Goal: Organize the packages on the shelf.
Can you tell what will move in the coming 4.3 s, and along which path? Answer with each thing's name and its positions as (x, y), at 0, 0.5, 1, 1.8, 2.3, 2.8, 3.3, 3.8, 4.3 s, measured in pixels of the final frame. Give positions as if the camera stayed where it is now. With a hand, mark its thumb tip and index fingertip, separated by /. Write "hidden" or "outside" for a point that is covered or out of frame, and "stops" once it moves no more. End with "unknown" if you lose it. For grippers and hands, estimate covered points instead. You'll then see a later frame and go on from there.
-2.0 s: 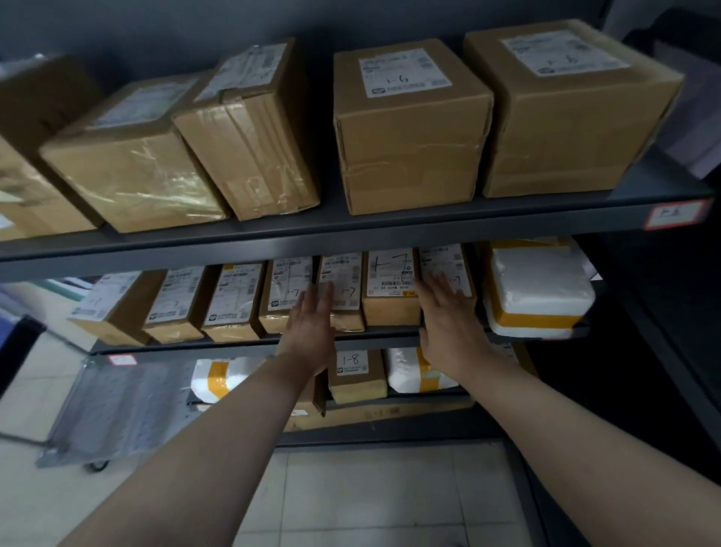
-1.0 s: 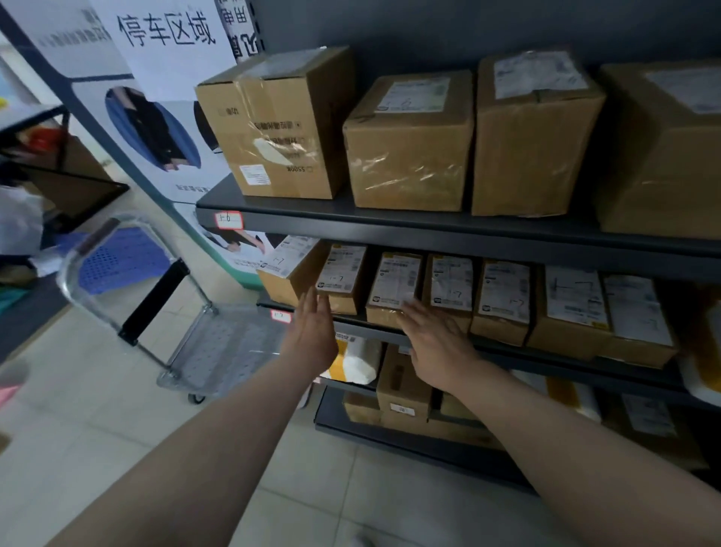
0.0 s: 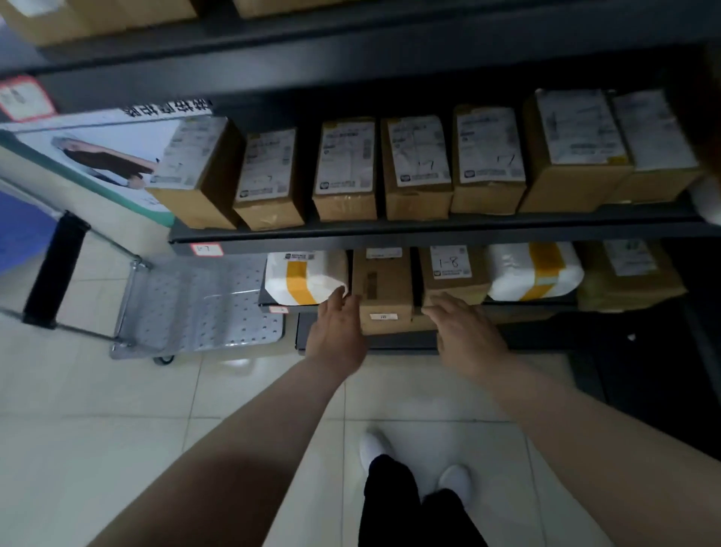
small brown box with barcode sticker: (383, 289) (381, 270) stops
white foam package with yellow stripe: (534, 271) (534, 271) (534, 271) (534, 271) (534, 271) (539, 261) (529, 255) (521, 261) (521, 261)
left hand: (349, 333)/(355, 292) (357, 319)/(372, 280) (391, 314)/(407, 277) (397, 307)/(414, 268) (438, 328)/(447, 297) (533, 319)/(558, 277) (523, 299)/(547, 259) (498, 335)/(518, 303) (502, 349)/(513, 314)
right hand: (444, 329)/(420, 299) (415, 322)/(401, 280) (461, 328)/(453, 294) (462, 323)/(453, 283) (535, 366)/(536, 321) (605, 336)/(621, 286) (602, 321)/(618, 264) (580, 370)/(577, 323) (565, 380)/(571, 354)

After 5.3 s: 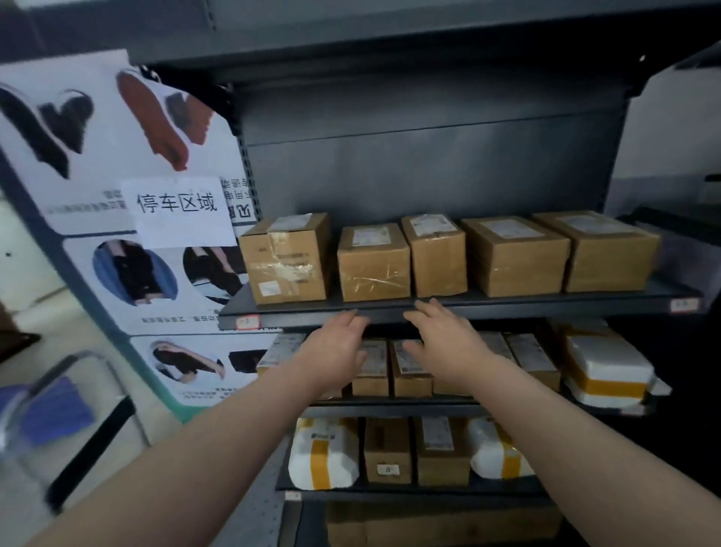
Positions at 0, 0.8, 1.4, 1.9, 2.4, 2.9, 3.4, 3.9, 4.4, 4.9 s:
large printed cardboard box: (287, 259) (278, 255) (261, 263) stops
low taped cardboard box: (374, 262) (374, 262) (374, 262) (363, 260) (337, 265) (331, 262) stops
narrow taped cardboard box: (435, 256) (435, 256) (435, 256) (435, 256) (435, 256) (435, 256) (430, 253) (434, 251) (408, 258) (397, 255)
medium cardboard box marked 1-6: (516, 255) (516, 255) (516, 255) (516, 255) (516, 255) (516, 255) (515, 248) (498, 251) (470, 253) (454, 252)
left hand: (368, 347)/(369, 311) (252, 265)/(249, 223) (227, 263)/(230, 235) (265, 263)/(280, 220) (263, 265)/(280, 224) (275, 260)/(284, 215) (407, 258)/(412, 215) (429, 251)/(441, 223) (394, 244)/(408, 233) (380, 245)/(401, 229)
right hand: (403, 337)/(403, 306) (305, 259)/(306, 219) (285, 256)/(287, 221) (356, 267)/(344, 236) (328, 269)/(315, 239) (333, 272)/(320, 235) (465, 260)/(466, 218) (488, 252)/(483, 224) (456, 253)/(445, 232) (444, 253)/(431, 230)

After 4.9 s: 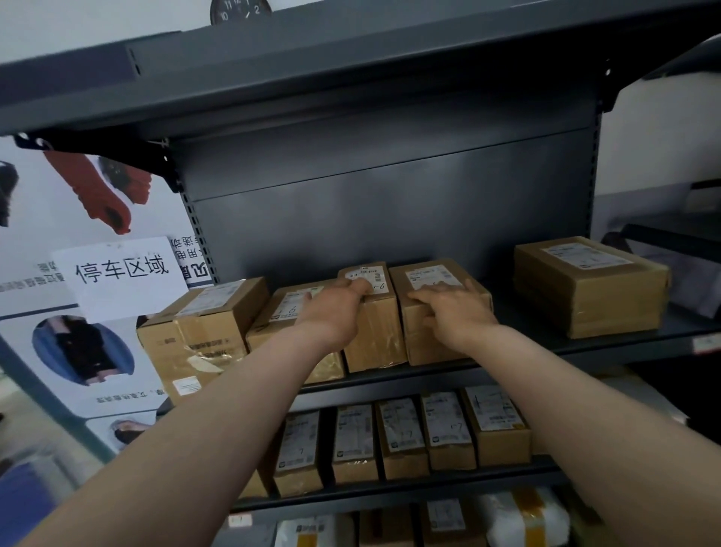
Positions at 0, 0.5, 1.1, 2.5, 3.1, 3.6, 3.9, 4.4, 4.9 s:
medium cardboard box marked 1-6: (437, 308) (449, 318) (454, 307) (440, 330) stops
wide cardboard box marked 1-6: (591, 285) (593, 281) (541, 293) (525, 310) stops
small labeled cardboard box: (257, 479) (257, 479) (257, 479) (257, 479) (290, 449) (283, 450) (284, 454) (287, 455) (290, 450)
small labeled cardboard box: (299, 452) (299, 452) (299, 452) (299, 452) (299, 452) (299, 452) (299, 452) (299, 439) (339, 436)
small labeled cardboard box: (355, 443) (355, 443) (355, 443) (355, 443) (355, 443) (355, 443) (355, 443) (355, 443) (378, 426)
left hand: (347, 311)/(371, 288) (475, 283)/(487, 251) (480, 300)/(478, 284) (248, 530)/(252, 490) (221, 474)/(244, 423) (219, 480)/(248, 457) (209, 489)/(245, 458) (252, 463)/(270, 422) (326, 468)/(345, 428)
right hand: (424, 312)/(407, 284) (547, 299)/(536, 254) (568, 296)/(542, 270) (363, 494)/(343, 464) (305, 474)/(284, 447) (277, 483)/(271, 469) (278, 495)/(274, 476) (324, 479)/(312, 441) (395, 474)/(383, 429)

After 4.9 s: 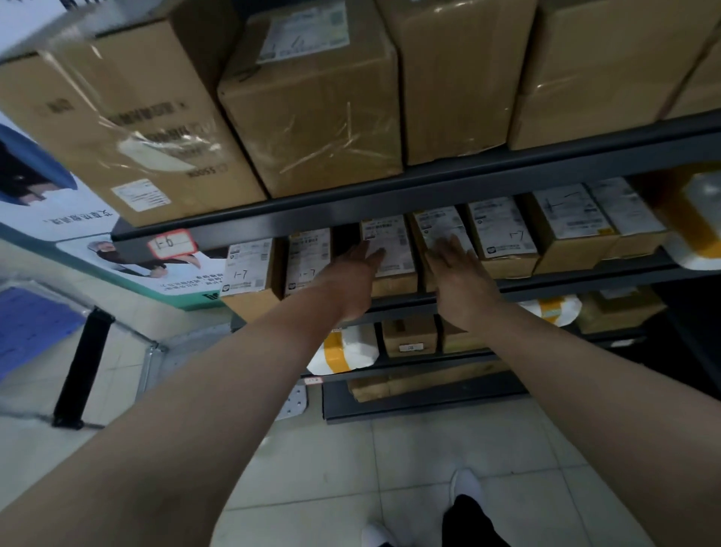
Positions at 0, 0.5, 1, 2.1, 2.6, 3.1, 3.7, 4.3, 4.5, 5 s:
small labeled cardboard box: (390, 255) (370, 263) stops
small labeled cardboard box: (444, 240) (424, 251) stops
small labeled cardboard box: (502, 236) (502, 236) (502, 236) (474, 240) stops
cardboard box with yellow-cornered label: (571, 227) (571, 227) (571, 227) (571, 227) (571, 227) (537, 234) (533, 232) stops
small labeled cardboard box: (626, 217) (626, 217) (626, 217) (626, 217) (621, 211) (610, 213) (589, 221) (591, 211) stops
large white foam box with yellow tape: (693, 220) (693, 220) (693, 220) (693, 220) (693, 220) (693, 220) (693, 220) (694, 216) (666, 211) (631, 211)
left hand: (361, 286)/(379, 242) (347, 296)/(377, 260) (360, 291)/(387, 247) (419, 297)/(436, 239) (553, 250)/(583, 205) (524, 248)/(555, 208) (518, 256)/(549, 209) (707, 243)/outside (677, 232)/(714, 191) (630, 232)/(658, 187)
right hand: (444, 288)/(429, 241) (429, 298)/(398, 252) (466, 300)/(455, 243) (485, 285)/(462, 231) (643, 259)/(632, 199) (608, 259)/(580, 211) (629, 263)/(597, 211) outside outside outside

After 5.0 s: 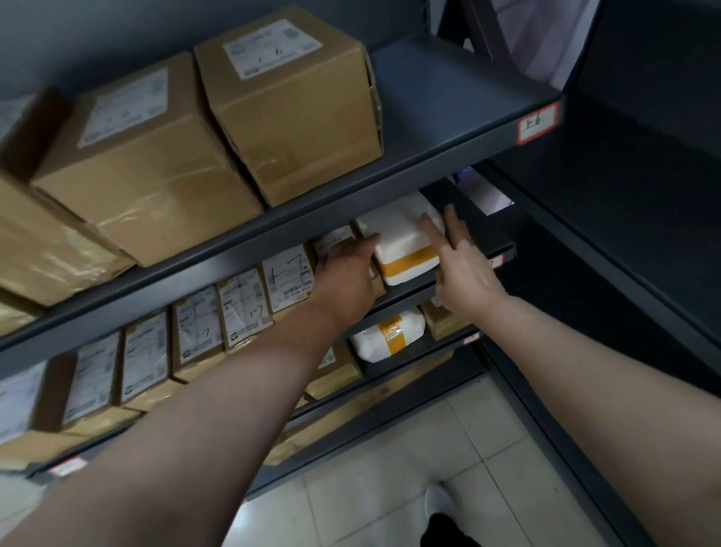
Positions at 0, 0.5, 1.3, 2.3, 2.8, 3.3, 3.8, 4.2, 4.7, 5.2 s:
large white foam box with yellow tape: (403, 237) (411, 268) stops
white foam package with yellow stripe: (176, 446) (176, 446) (176, 446) (190, 427) stops
small brown box with barcode sticker: (280, 396) (280, 396) (280, 396) (266, 390) (253, 394) stops
small cardboard box marked 1-8: (333, 369) (333, 369) (333, 369) (333, 369) (319, 365) (327, 361) (318, 365) (312, 367) stops
white foam package with yellow stripe: (389, 334) (389, 334) (389, 334) (389, 334) (389, 334) (381, 333) (374, 341) stops
left hand: (361, 275)/(373, 229) (260, 381)/(288, 339) (160, 520)/(173, 470) (184, 470)/(194, 420) (256, 429)/(263, 389) (327, 391)/(333, 352) (321, 392)/(322, 351) (360, 391)/(360, 345) (390, 362)/(400, 318) (383, 374)/(385, 328)
right hand: (448, 278)/(423, 211) (370, 396)/(352, 339) (246, 468)/(244, 428) (253, 430)/(227, 399) (312, 412)/(313, 372) (367, 349)/(366, 310) (360, 362)/(359, 326) (396, 367)/(400, 324) (446, 337)/(434, 299) (433, 357)/(414, 314)

